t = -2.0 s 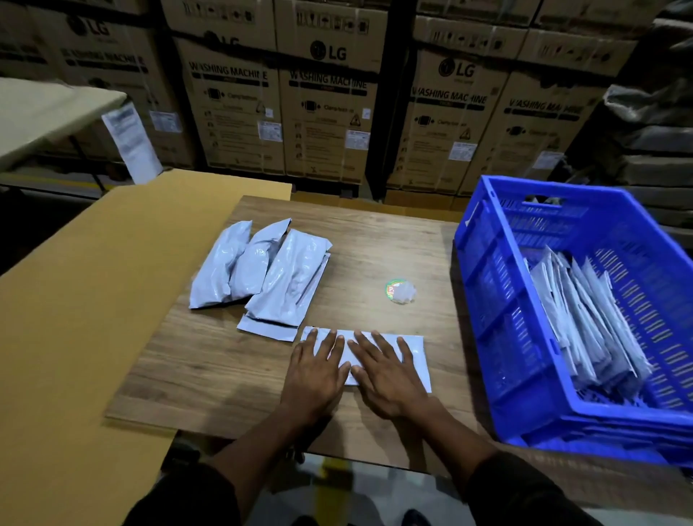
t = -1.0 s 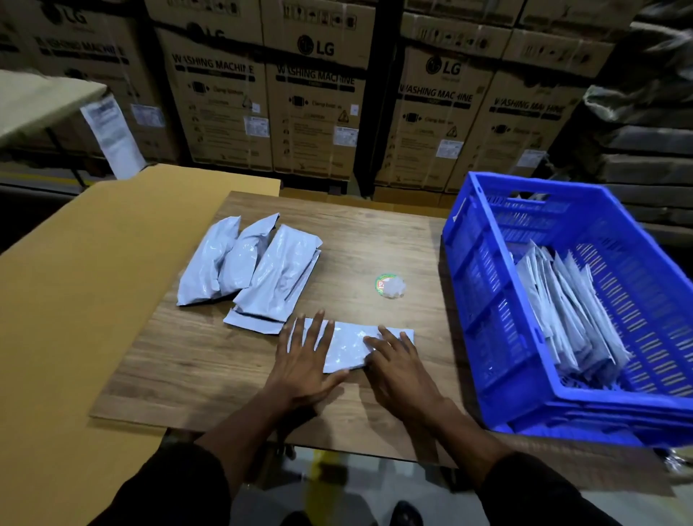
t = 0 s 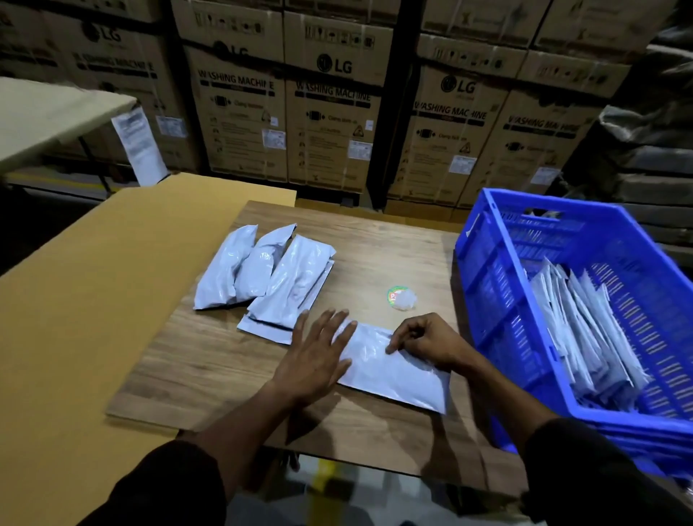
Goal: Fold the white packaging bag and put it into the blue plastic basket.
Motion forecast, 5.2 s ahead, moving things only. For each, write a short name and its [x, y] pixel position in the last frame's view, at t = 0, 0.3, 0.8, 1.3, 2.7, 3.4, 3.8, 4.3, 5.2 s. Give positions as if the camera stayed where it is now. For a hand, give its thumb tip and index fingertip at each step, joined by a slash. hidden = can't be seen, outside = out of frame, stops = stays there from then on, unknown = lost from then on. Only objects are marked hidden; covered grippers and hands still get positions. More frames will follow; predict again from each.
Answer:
white packaging bag: [384, 367] [375, 368] [378, 370] [378, 370] [381, 374] [382, 374] [377, 372] [367, 362] [371, 364]
left hand: [346, 358]/[350, 323] [353, 364]/[346, 340] [355, 359]/[355, 344] [356, 365]/[354, 344] [357, 366]/[357, 349] [359, 376]/[357, 352] [358, 372]/[358, 342] [316, 363]/[342, 347] [348, 368]/[350, 358]
right hand: [409, 348]/[393, 349] [378, 354]/[374, 341] [364, 385]/[361, 355] [371, 373]/[373, 351] [373, 382]/[371, 355] [403, 389]/[416, 355] [398, 411]/[394, 390] [383, 409]/[379, 410] [375, 386]/[369, 355]

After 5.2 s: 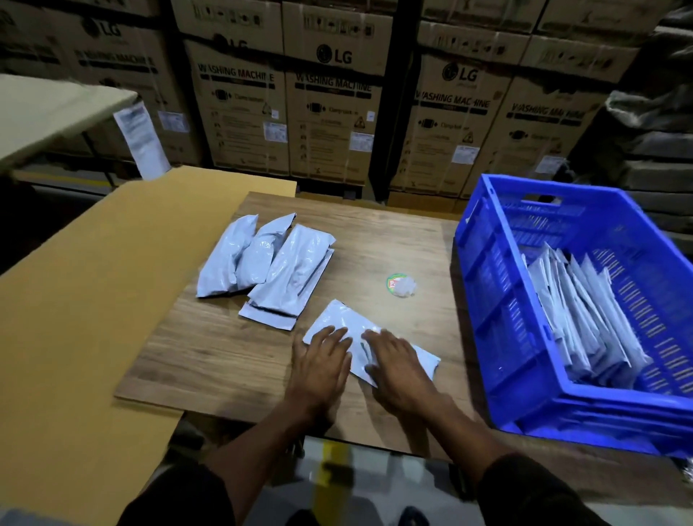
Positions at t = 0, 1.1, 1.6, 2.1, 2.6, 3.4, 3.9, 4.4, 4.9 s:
white packaging bag: [369, 348] [367, 354] [369, 354] [369, 355] [369, 355] [366, 341] [365, 333] [435, 302] [592, 226]
left hand: [346, 351]/[348, 342] [349, 356]/[348, 330] [350, 359]/[347, 335] [350, 360]/[346, 330] [353, 362]/[351, 334] [320, 358]/[346, 341] [343, 342]/[360, 327] [371, 360]/[359, 337] [422, 365]/[406, 348]
right hand: [373, 369]/[367, 340] [362, 362]/[366, 335] [372, 366]/[379, 332] [380, 368]/[392, 332] [373, 375]/[377, 338] [370, 396]/[353, 372] [373, 362]/[366, 356] [427, 307]/[414, 286] [575, 229]/[562, 201]

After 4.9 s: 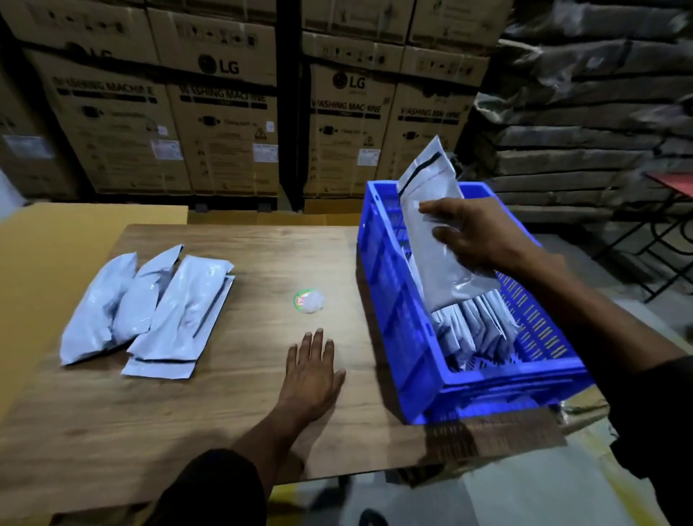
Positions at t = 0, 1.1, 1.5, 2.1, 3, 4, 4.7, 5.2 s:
white packaging bag: [444, 230] [511, 294] [493, 292] stops
white packaging bag: [184, 308] [184, 308] [184, 308] [185, 298] [280, 359] stops
left hand: [338, 379]/[323, 364] [354, 364]/[338, 348] [308, 357]/[290, 340] [190, 340]/[166, 310] [259, 395]/[267, 358] [272, 362]/[263, 337] [273, 368]/[263, 341] [273, 369]/[264, 343]
right hand: [437, 231]/[424, 207] [501, 279]/[504, 279] [409, 240]/[409, 236] [272, 332]/[278, 328] [291, 386]/[292, 352] [285, 366]/[282, 341] stops

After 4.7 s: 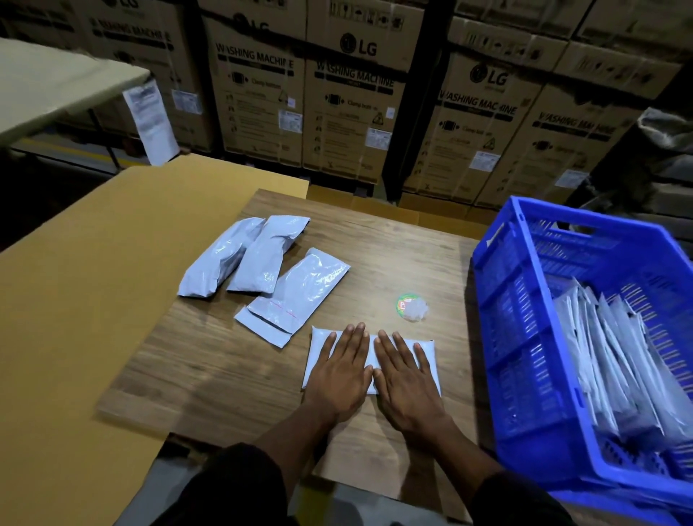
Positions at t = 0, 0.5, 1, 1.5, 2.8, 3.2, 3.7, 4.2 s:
white packaging bag: [371, 361] [371, 362] [371, 363] [371, 364] [375, 365] [374, 366] [368, 362] [367, 343]
left hand: [365, 366]/[359, 335] [365, 367]/[360, 337] [368, 371]/[358, 343] [365, 371]/[355, 337] [352, 364]/[344, 335] [350, 366]/[342, 334] [337, 375]/[347, 355] [336, 342]/[334, 302]
right hand: [380, 370]/[379, 342] [380, 372]/[380, 342] [380, 373]/[379, 344] [385, 374]/[394, 344] [400, 374]/[409, 343] [397, 396]/[419, 347] [389, 388]/[387, 379] [387, 375]/[387, 373]

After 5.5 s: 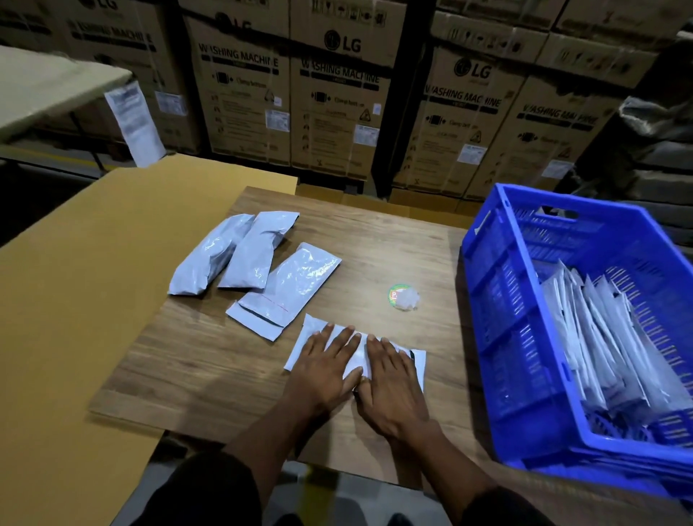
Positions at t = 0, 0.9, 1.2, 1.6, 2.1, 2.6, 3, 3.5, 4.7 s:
white packaging bag: [357, 356] [355, 359] [360, 363] [360, 356] [352, 341] [438, 296] [597, 236] outside [654, 335]
left hand: [359, 370]/[355, 342] [357, 355]/[356, 335] [343, 362]/[343, 336] [350, 374]/[338, 334] [323, 345]/[348, 334] [364, 376]/[356, 352] [412, 383]/[400, 363] [442, 386]/[429, 366] [307, 327]/[284, 294]
right hand: [364, 379]/[371, 348] [357, 383]/[359, 353] [377, 395]/[390, 346] [386, 390]/[389, 384] [365, 393]/[365, 388] [447, 317]/[435, 296] [618, 262]/[598, 238] outside [402, 311]/[401, 306]

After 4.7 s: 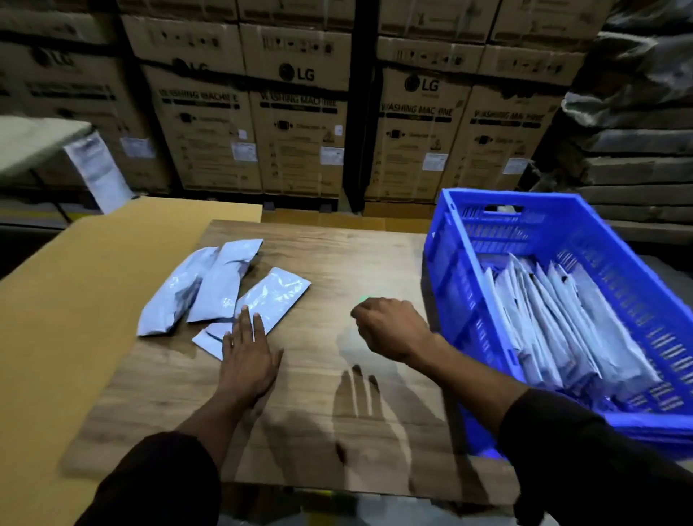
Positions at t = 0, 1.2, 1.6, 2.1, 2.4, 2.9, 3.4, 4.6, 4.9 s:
white packaging bag: [256, 310] [327, 353] [326, 359] [323, 357] [325, 363] [322, 362] [320, 362] [321, 356] [313, 352]
left hand: [278, 350]/[253, 320] [333, 352]/[332, 342] [333, 363]/[332, 337] [333, 363]/[319, 336] [313, 365]/[311, 339] [313, 367]/[310, 341] [303, 364]/[299, 354] [295, 381]/[301, 356] [270, 371]/[293, 344]
right hand: [361, 321]/[361, 316] [352, 361]/[349, 344] [345, 361]/[342, 337] [343, 363]/[344, 336] [339, 375]/[346, 349] [335, 369]/[342, 344] [338, 369]/[344, 346] [337, 381]/[337, 375] [333, 396]/[335, 401]

